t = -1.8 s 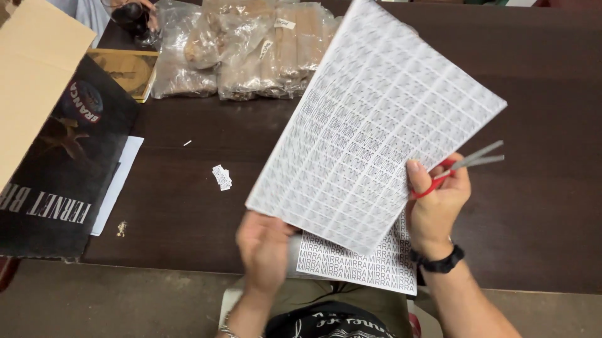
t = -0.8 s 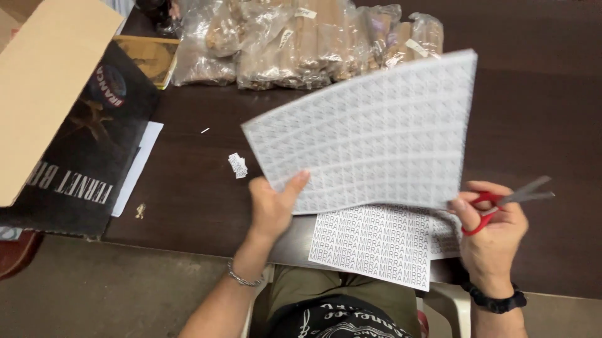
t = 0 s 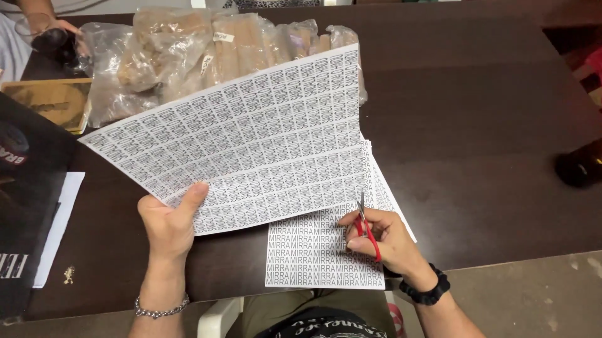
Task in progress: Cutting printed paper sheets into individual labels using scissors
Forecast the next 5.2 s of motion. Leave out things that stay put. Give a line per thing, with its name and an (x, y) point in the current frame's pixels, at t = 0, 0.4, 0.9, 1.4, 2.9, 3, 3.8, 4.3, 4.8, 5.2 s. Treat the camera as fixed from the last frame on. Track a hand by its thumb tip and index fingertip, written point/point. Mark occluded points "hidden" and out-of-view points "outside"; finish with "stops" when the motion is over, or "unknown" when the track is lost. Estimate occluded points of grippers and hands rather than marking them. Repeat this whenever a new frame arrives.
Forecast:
red-handled scissors: (365, 225) (363, 226) (364, 226) (363, 228) (365, 229) (364, 230) (371, 234) (373, 236) (373, 232) (374, 230)
sheet of small-print labels: (254, 146) (255, 149) (257, 152) (255, 155) (255, 161) (256, 161) (265, 169) (266, 169) (270, 177) (273, 182)
left hand: (205, 184)/(165, 220) (205, 186)/(170, 212) (203, 188)/(175, 202) (198, 191)/(176, 192) (198, 200)/(177, 196) (199, 200)/(176, 200) (212, 201)/(178, 220) (215, 201)/(173, 234) (217, 202)/(174, 243) (219, 205)/(179, 240)
right hand: (346, 242)/(341, 226) (346, 245)/(342, 225) (346, 247)/(344, 227) (344, 246)/(344, 230) (343, 248)/(342, 235) (343, 248)/(341, 236) (347, 247)/(352, 246) (345, 250)/(348, 246) (347, 245)/(354, 248) (345, 250)/(350, 243)

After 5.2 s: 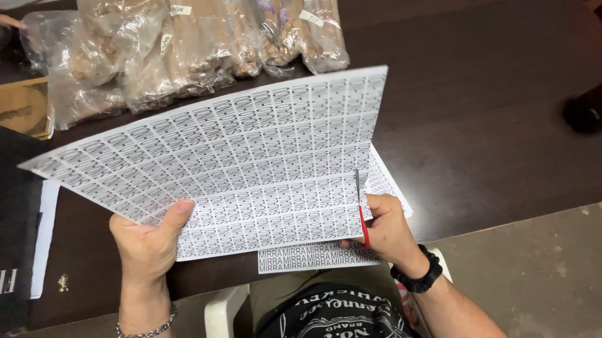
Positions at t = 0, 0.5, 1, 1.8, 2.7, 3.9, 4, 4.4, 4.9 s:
red-handled scissors: (360, 208) (362, 205) (370, 206) (374, 204) (380, 194) (384, 199) (384, 199) (387, 197) (389, 194)
sheet of small-print labels: (246, 169) (247, 171) (257, 179) (262, 187) (269, 195) (278, 212) (278, 211) (280, 210) (285, 219)
left hand: (190, 201)/(150, 244) (193, 204)/(150, 252) (202, 209)/(158, 253) (206, 210)/(168, 245) (212, 215)/(196, 193) (217, 224)/(196, 245) (218, 225)/(174, 259) (221, 226)/(176, 259) (223, 229)/(186, 253)
right hand: (332, 232)/(336, 225) (333, 230)/(339, 231) (338, 222)/(339, 204) (341, 219)/(344, 205) (353, 214)/(394, 222) (350, 212)/(351, 198) (350, 211)/(351, 196) (351, 211)/(363, 216) (353, 203)/(356, 194)

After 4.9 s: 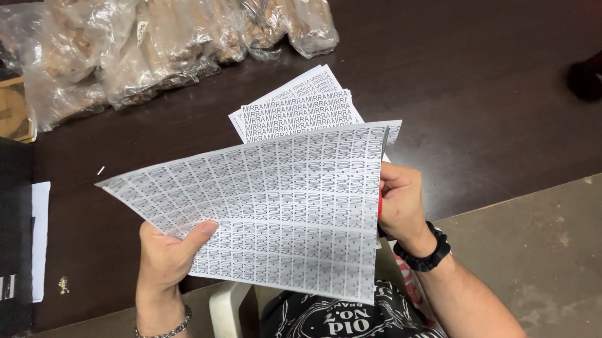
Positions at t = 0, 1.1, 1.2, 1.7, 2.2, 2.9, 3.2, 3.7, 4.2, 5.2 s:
red-handled scissors: (382, 178) (407, 145) (394, 128) (354, 99) (361, 93) (335, 117) (313, 108) (269, 138) (274, 138) (295, 114)
sheet of small-print labels: (277, 210) (196, 131) (199, 128) (260, 133) stops
narrow strip of labels: hidden (346, 161) (346, 161) (346, 161) (325, 154) (191, 175) (168, 165) (115, 110) (102, 104) (200, 103)
left hand: (214, 225)/(177, 251) (170, 177)/(167, 158) (177, 174)/(175, 158) (208, 212)/(151, 189) (257, 215)/(220, 186) (321, 193)/(292, 143) (284, 132)/(280, 134) (230, 112)/(235, 117) (243, 120)/(250, 129) (281, 162)/(262, 117)
right hand: (345, 190)/(347, 181) (379, 151)/(396, 130) (373, 140)/(388, 111) (356, 122)/(358, 92) (365, 100)/(355, 88) (302, 148)/(308, 104) (282, 129)/(294, 95) (250, 161)/(249, 143) (258, 158)/(261, 152) (269, 139)/(278, 119)

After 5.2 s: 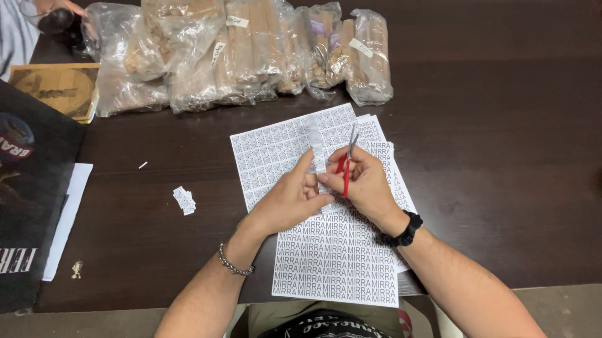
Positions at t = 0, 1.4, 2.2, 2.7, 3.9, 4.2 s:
red-handled scissors: (347, 160) (325, 200) (325, 203) (326, 199) (357, 158) (366, 152)
narrow strip of labels: (318, 160) (289, 153) (294, 163) (280, 146) (310, 190) (311, 190)
left hand: (325, 202)/(314, 154) (290, 196)/(306, 171) (296, 199)/(314, 176) (284, 193)/(298, 160) (306, 221)/(307, 211) (193, 240)/(184, 218)
right hand: (318, 177)/(329, 160) (318, 228)/(321, 220) (315, 230)/(317, 220) (323, 233)/(322, 220) (329, 178)/(335, 161) (334, 170)/(342, 156)

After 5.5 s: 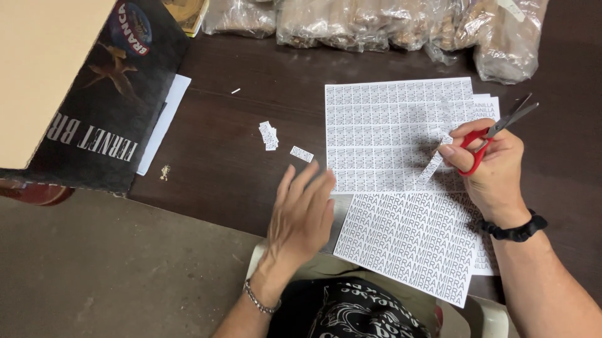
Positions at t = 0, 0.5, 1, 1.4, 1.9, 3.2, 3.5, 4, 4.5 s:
red-handled scissors: (489, 134) (491, 134) (483, 135) (483, 135) (478, 138) (468, 132) (469, 133) (474, 131) (476, 131)
narrow strip of labels: (440, 153) (440, 154) (435, 156) (434, 157) (433, 158) (422, 156) (424, 157) (426, 156) (438, 146)
single cut paper label: (302, 154) (304, 155) (281, 194) (281, 194) (285, 247) (240, 67) (234, 66) (214, 96) (36, 227)
left hand: (332, 200)/(333, 179) (318, 197)/(297, 149) (283, 237)/(247, 202) (287, 226)/(255, 189) (281, 243)/(283, 240) (237, 75)/(236, 73) (225, 75)/(224, 67) (202, 106)/(201, 98) (44, 239)/(31, 234)
right hand: (443, 147)/(455, 138) (442, 147)/(455, 138) (437, 147)/(449, 141) (436, 147)/(449, 139) (434, 149)/(446, 141) (427, 147)/(436, 141) (428, 146)/(437, 142) (433, 141)/(446, 131) (446, 129)/(458, 124)

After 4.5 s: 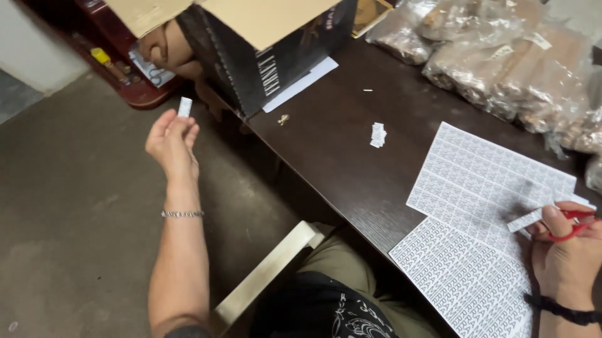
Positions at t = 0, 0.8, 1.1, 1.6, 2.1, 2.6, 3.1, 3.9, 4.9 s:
red-handled scissors: (576, 222) (567, 231) (556, 228) (556, 228) (555, 227) (556, 232) (582, 232) (576, 223) (567, 223)
single cut paper label: (184, 108) (144, 100) (130, 98) (115, 105) (112, 103) (118, 101) hidden hidden hidden
left hand: (185, 119)/(176, 112) (145, 113)/(139, 107) (131, 111)/(122, 107) (123, 118)/(111, 117) (122, 114)/(112, 106) (121, 105)/(127, 103) (134, 97)/(141, 109) (375, 148)/(391, 119) (407, 147)/(421, 123)
right hand: (545, 208)/(560, 208) (554, 211)/(562, 209) (555, 206)/(557, 229) (554, 205)/(557, 221) (554, 206)/(554, 220) (553, 210)/(558, 229) (552, 219)/(569, 221) (532, 212)/(545, 213) (524, 210)/(545, 206)

